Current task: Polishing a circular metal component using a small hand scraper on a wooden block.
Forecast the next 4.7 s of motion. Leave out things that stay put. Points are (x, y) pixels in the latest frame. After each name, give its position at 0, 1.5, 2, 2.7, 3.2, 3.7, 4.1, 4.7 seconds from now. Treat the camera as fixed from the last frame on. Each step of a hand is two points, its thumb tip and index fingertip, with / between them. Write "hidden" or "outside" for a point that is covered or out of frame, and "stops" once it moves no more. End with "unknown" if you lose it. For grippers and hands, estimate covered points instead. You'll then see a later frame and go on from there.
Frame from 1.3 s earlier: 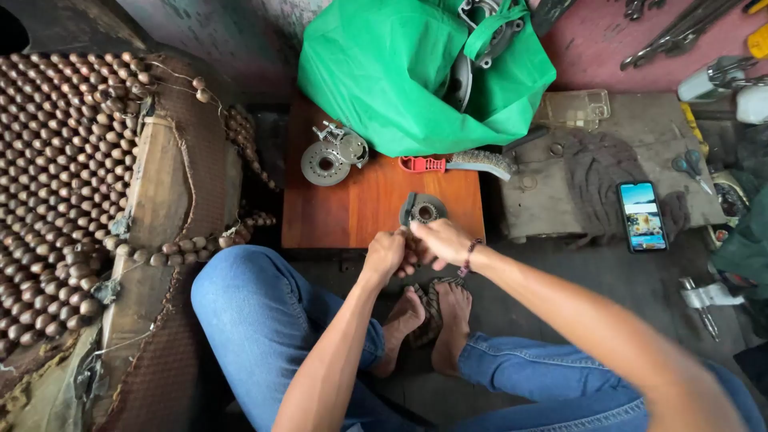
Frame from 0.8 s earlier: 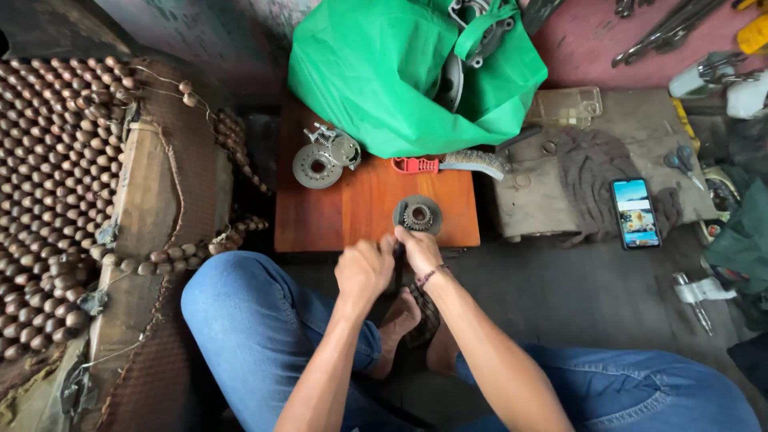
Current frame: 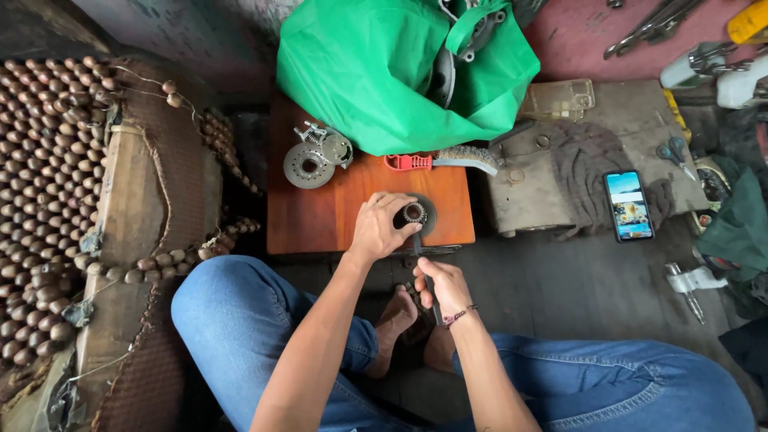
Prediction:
flat dark metal hand scraper: (420, 256) (432, 215) (434, 201) (423, 198) (428, 212) (436, 234) (439, 232) (434, 226)
right hand: (421, 258)/(415, 270) (436, 216)/(438, 232) (437, 206)/(444, 212) (427, 226)/(425, 199) (432, 243)/(429, 215) (445, 251)/(452, 244) (448, 246)/(448, 240) (440, 238)/(431, 251)

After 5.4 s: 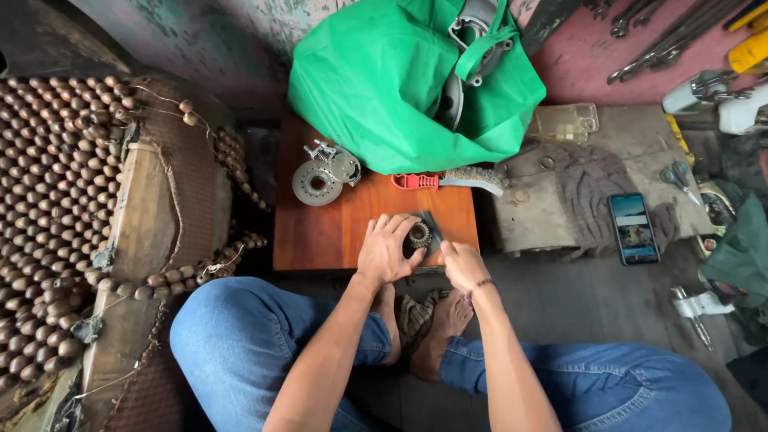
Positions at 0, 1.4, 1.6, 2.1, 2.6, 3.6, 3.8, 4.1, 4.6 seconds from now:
flat dark metal hand scraper: (436, 230) (434, 226) (442, 247) (434, 225) (438, 232) (442, 246) (444, 249) (431, 222) (438, 232)
right hand: (447, 243)/(441, 263) (443, 236)/(440, 254) (450, 260)/(448, 283) (444, 239)/(440, 256) (446, 243)/(443, 261) (451, 268)/(450, 281) (453, 263)/(452, 283) (443, 238)/(440, 253) (445, 242)/(443, 258)

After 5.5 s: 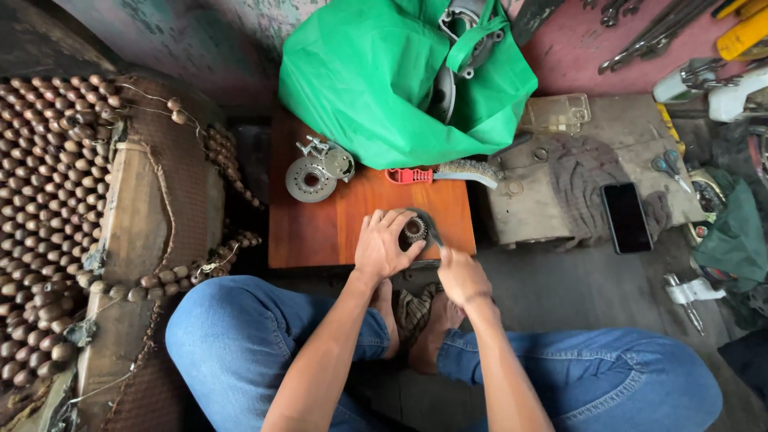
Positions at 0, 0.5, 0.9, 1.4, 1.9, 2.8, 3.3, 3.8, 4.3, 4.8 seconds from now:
flat dark metal hand scraper: (436, 236) (426, 215) (437, 241) (436, 246) (428, 225) (437, 242) (437, 242) (428, 219) (430, 223) (437, 242)
right hand: (442, 253)/(441, 264) (434, 228)/(433, 242) (445, 253)/(445, 270) (446, 261)/(448, 280) (434, 234)/(441, 253) (447, 258)/(453, 279) (444, 255)/(450, 274) (435, 230)/(440, 248) (437, 234)/(443, 253) (447, 256)/(451, 275)

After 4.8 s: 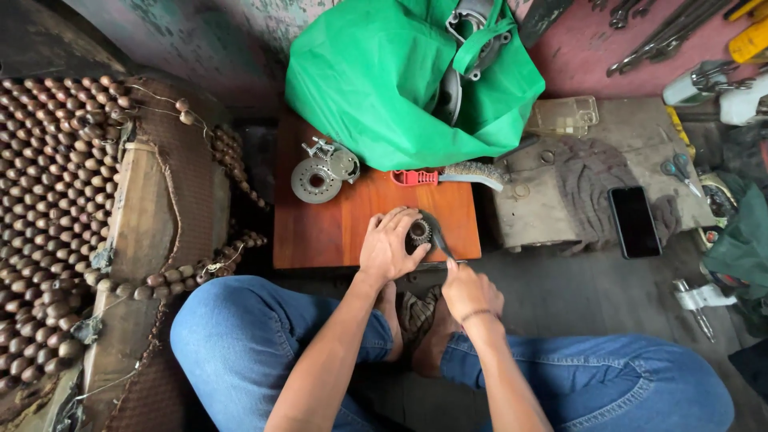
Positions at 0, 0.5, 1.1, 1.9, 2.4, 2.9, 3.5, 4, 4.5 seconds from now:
flat dark metal hand scraper: (442, 244) (441, 249) (451, 244) (440, 246) (440, 244) (433, 225) (432, 219) (434, 222) (442, 244)
right hand: (451, 258)/(456, 277) (451, 268)/(458, 287) (458, 257)/(462, 277) (448, 263)/(456, 284) (449, 259)/(456, 282) (438, 237)/(444, 255) (438, 232)/(445, 251) (441, 235)/(448, 253) (450, 258)/(457, 279)

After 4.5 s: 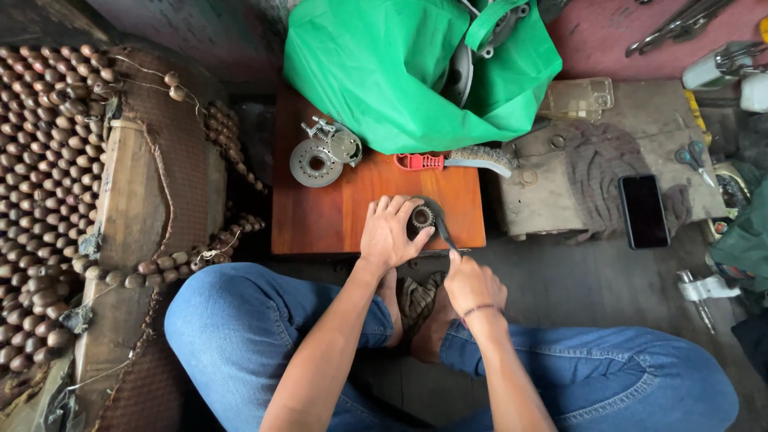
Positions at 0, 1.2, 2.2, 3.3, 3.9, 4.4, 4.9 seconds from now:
flat dark metal hand scraper: (445, 233) (445, 235) (439, 211) (440, 214) (443, 220) (447, 237) (446, 236)
right hand: (453, 248)/(459, 269) (454, 253)/(460, 274) (443, 223)/(450, 244) (448, 226)/(452, 247) (449, 228)/(454, 251) (455, 252)/(460, 273) (454, 252)/(459, 272)

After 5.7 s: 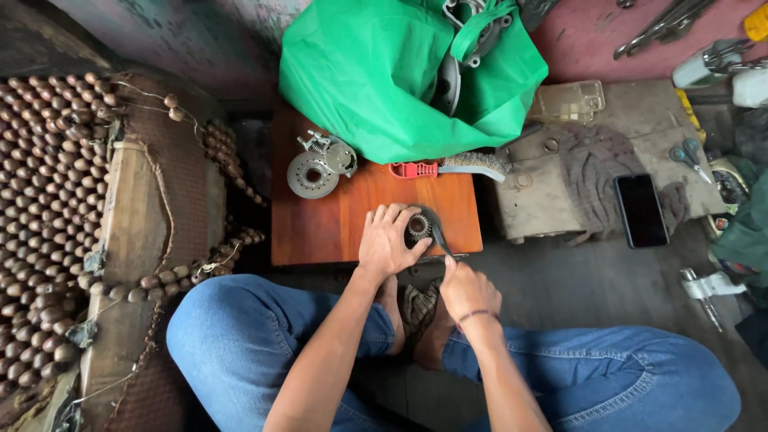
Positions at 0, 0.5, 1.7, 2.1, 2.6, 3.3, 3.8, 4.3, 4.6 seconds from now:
flat dark metal hand scraper: (440, 239) (439, 242) (437, 236) (430, 209) (435, 224) (432, 212) (438, 236) (439, 236) (431, 211)
right hand: (447, 255)/(453, 275) (448, 258)/(454, 281) (448, 267)/(443, 244) (437, 235)/(435, 214) (443, 249)/(439, 229) (441, 240)/(437, 220) (449, 268)/(445, 243) (450, 268)/(445, 244) (441, 236)/(439, 216)

